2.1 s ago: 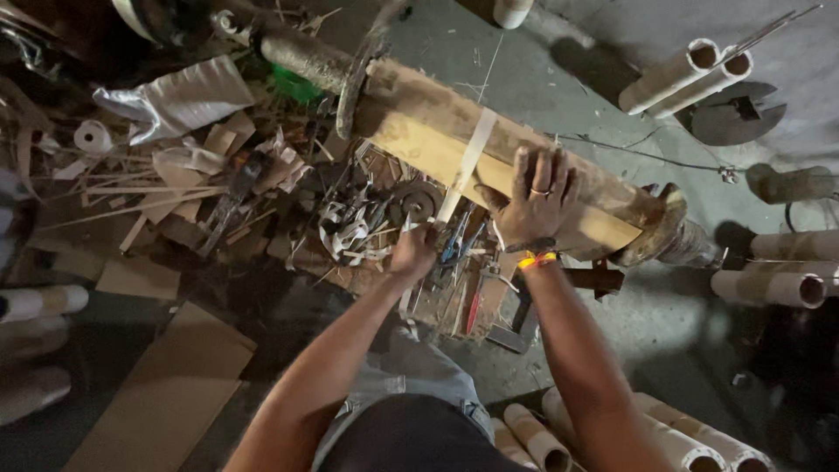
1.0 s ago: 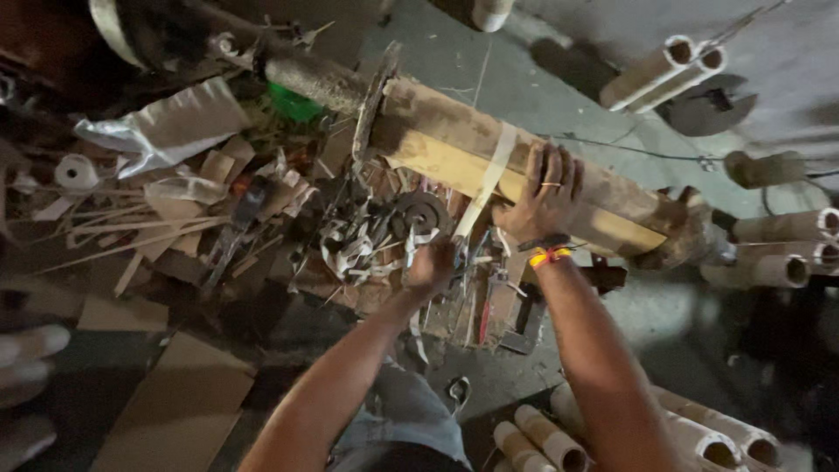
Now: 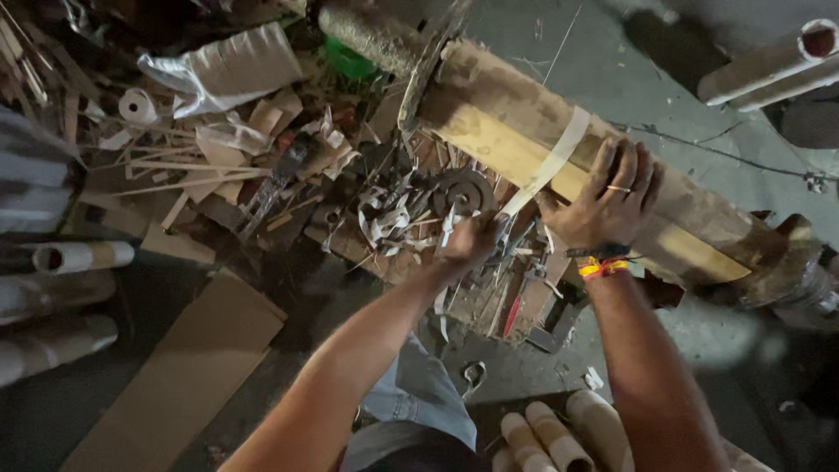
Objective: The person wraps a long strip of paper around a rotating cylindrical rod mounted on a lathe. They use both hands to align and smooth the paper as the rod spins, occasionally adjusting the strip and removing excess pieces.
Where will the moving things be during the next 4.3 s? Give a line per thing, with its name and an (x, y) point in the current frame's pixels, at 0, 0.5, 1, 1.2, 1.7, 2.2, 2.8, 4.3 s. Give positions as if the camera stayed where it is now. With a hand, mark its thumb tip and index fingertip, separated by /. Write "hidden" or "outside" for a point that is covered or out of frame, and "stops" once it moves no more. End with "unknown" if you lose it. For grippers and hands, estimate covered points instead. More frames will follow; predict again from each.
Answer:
left hand: (506, 215)/(507, 214) (505, 212)/(504, 215) (509, 202)/(505, 209) (514, 199)/(505, 207) (504, 205)/(503, 199) stops
right hand: (537, 184)/(612, 139) (540, 181)/(624, 134) (569, 156)/(613, 119) (575, 152)/(620, 114) (576, 242)/(574, 222) (547, 196)/(636, 195) (544, 185)/(641, 144) (588, 212)/(577, 199)

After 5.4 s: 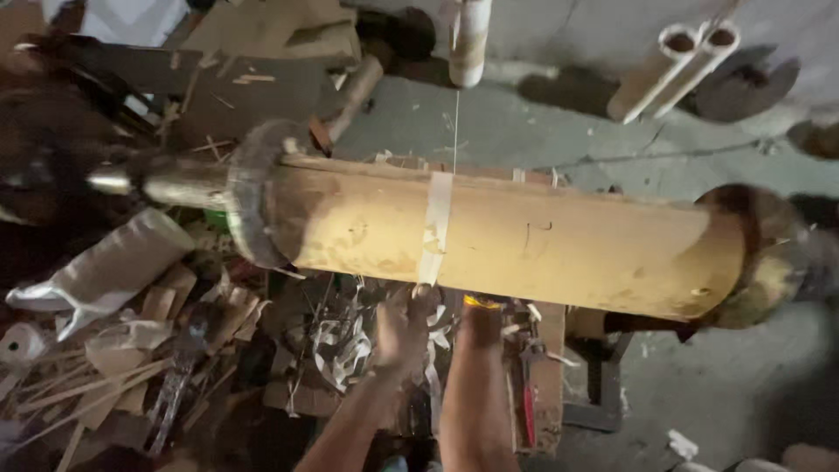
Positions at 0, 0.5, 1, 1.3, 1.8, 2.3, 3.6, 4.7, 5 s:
brown paper-wrapped lathe roller: (498, 240) (501, 242) (494, 216) (495, 221) (494, 228) (497, 222) (496, 220) (501, 220) (501, 196)
long white paper strip: (430, 266) (439, 266) (471, 252) (468, 255) (443, 258) (452, 260) (462, 255) (452, 247) (447, 237)
left hand: (419, 292)/(430, 288) (427, 285)/(431, 294) (454, 284)/(454, 274) (450, 290)/(450, 279) (426, 291)/(428, 288) (431, 295)/(434, 285) (444, 298)/(451, 307) (443, 249)/(442, 263) (441, 240)/(442, 260)
right hand: (513, 247)/(508, 215) (498, 271)/(500, 261) (477, 263)/(489, 165) (484, 270)/(494, 171) (454, 272)/(479, 161) (659, 271)/(741, 291) (477, 258)/(501, 180) (509, 273)/(490, 232) (493, 277)/(483, 276)

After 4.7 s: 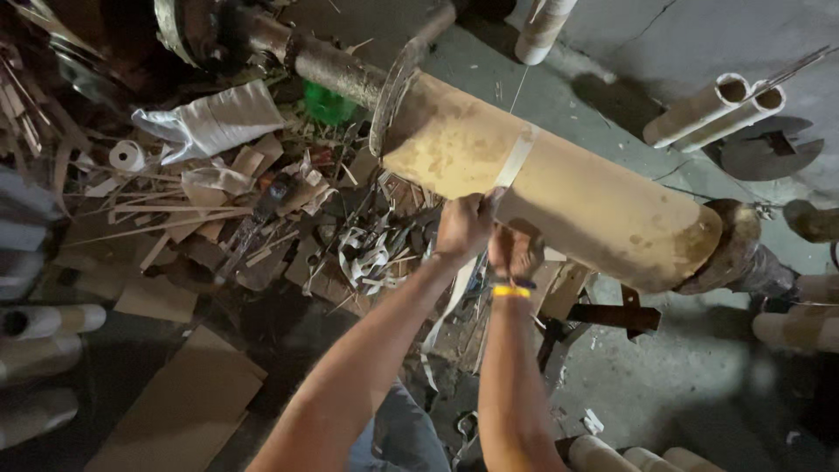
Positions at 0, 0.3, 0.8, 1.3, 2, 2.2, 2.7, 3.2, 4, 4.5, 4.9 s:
brown paper-wrapped lathe roller: (548, 184) (546, 169) (546, 179) (547, 186) (549, 183) (546, 178) (552, 188) (525, 173) (537, 179) stops
long white paper strip: (498, 194) (499, 185) (501, 187) (487, 231) (493, 221) (493, 222) (495, 204) (488, 193) (501, 184) (503, 194) (506, 187)
left hand: (492, 194)/(485, 205) (495, 185)/(487, 202) (501, 182)/(498, 183) (495, 166)/(486, 156) (493, 140)/(481, 98) (496, 134)/(479, 101) (506, 119)/(494, 79) (651, 239)/(638, 169) (502, 189)/(489, 194) (505, 193)/(493, 215) (503, 190)/(493, 206)
right hand: (541, 224)/(533, 191) (516, 231)/(505, 229) (473, 256)/(476, 250) (474, 262)/(473, 267) (481, 255)/(476, 262) (482, 255)/(477, 262) (481, 226)/(481, 222) (462, 217)/(479, 206) (482, 209)/(485, 206) (492, 243)/(483, 241) (541, 227)/(538, 203)

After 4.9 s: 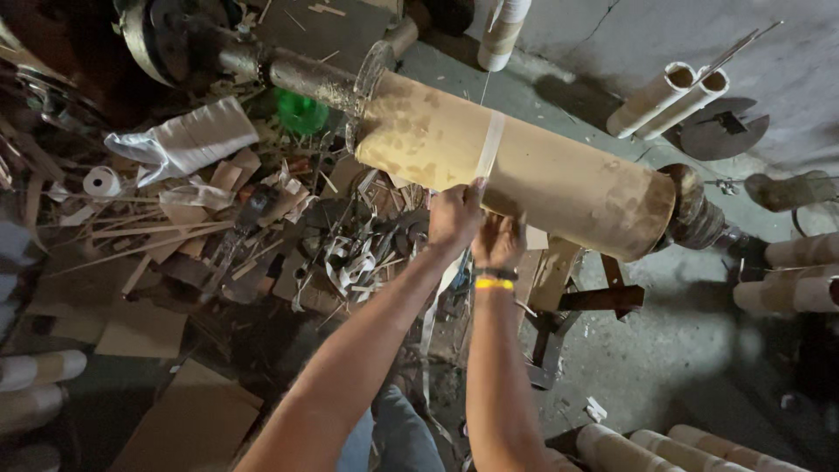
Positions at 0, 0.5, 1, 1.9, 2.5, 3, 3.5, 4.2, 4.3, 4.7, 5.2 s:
long white paper strip: (481, 177) (483, 176) (482, 176) (485, 178) (487, 186) (490, 186) (487, 183) (477, 200) (474, 207) (482, 194) (486, 205)
left hand: (479, 180)/(472, 197) (479, 182)/(475, 205) (480, 177)/(471, 193) (481, 182)/(476, 204) (483, 192)/(480, 213) (488, 187)/(484, 204) (483, 180)/(480, 199) (471, 220)/(471, 230) (466, 230)/(471, 233) (470, 263)/(470, 271) (456, 290)/(460, 282)
right hand: (519, 211)/(513, 189) (524, 186)/(496, 175) (545, 206)/(535, 201) (506, 168)/(562, 123) (524, 151)/(532, 124) (506, 181)/(530, 132) (620, 156)/(706, 124) (527, 199)/(544, 189) (496, 207)/(490, 211) (475, 215)/(474, 220) (488, 227)/(481, 227)

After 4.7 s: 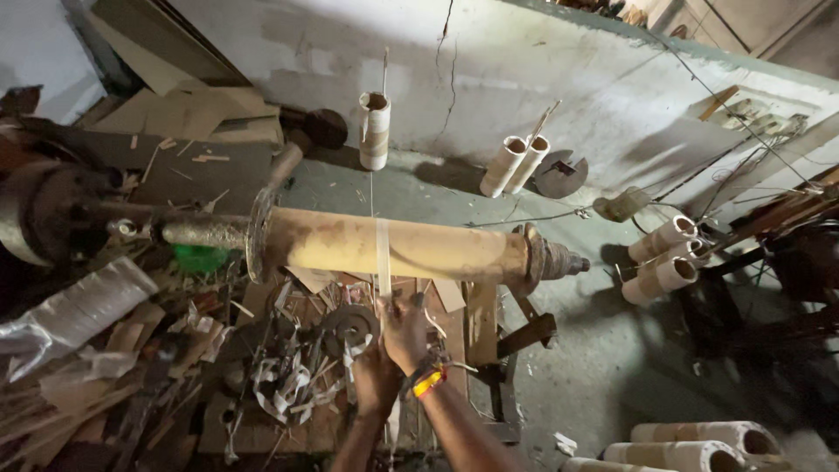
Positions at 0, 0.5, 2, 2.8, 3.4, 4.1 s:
long white paper strip: (384, 282) (390, 290) (407, 267) (433, 258) (447, 291) (458, 298)
left hand: (393, 345)/(395, 352) (387, 375)/(389, 366) (411, 267)/(410, 277) (427, 254)/(430, 260) (422, 288)/(429, 275) (283, 382)/(270, 376)
right hand: (382, 302)/(384, 306) (396, 308)/(391, 310) (423, 326)/(418, 343) (450, 299)/(453, 314) (462, 336)/(459, 347) (458, 317)/(465, 341)

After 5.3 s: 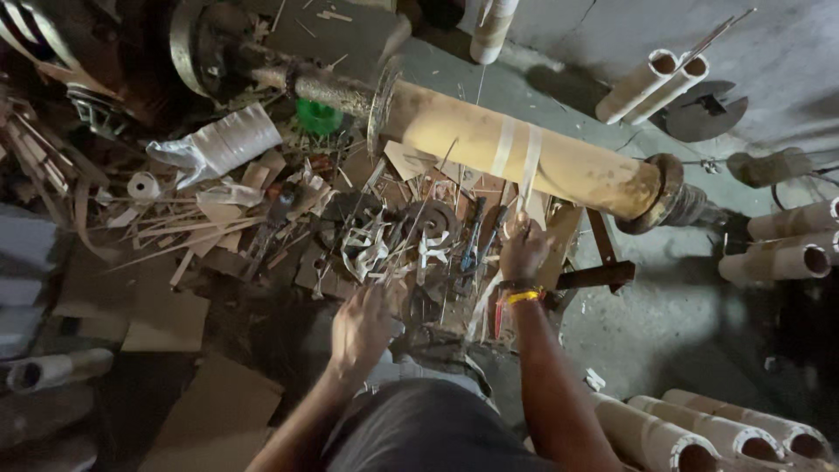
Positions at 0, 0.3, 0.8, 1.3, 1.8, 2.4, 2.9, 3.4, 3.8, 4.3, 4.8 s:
long white paper strip: (524, 194) (524, 191) (520, 197) (518, 198) (522, 193) (531, 177) (533, 173) (538, 170) (544, 165) (564, 170) (568, 207)
thin metal rod: (423, 207) (435, 184) (439, 176) (438, 176) (435, 175) (439, 174) (438, 177) (439, 174) (392, 227) hidden hidden
left hand: (386, 298)/(382, 286) (408, 263)/(401, 258) (405, 265)/(400, 263) (414, 264)/(406, 259) (409, 263)/(403, 257) (417, 258)/(409, 254) (414, 261)/(411, 261) (417, 256)/(413, 258) (391, 288)/(380, 263) (374, 291)/(367, 262) (443, 245)/(431, 218)
right hand: (523, 216)/(517, 224) (525, 210)/(519, 225) (523, 212)/(515, 223) (520, 215)/(511, 222) (531, 207)/(524, 211) (531, 191)/(532, 188) (527, 183)/(536, 181) (541, 168)/(537, 175) (522, 156)/(539, 145) (549, 173)/(565, 168) (558, 223)/(564, 220)

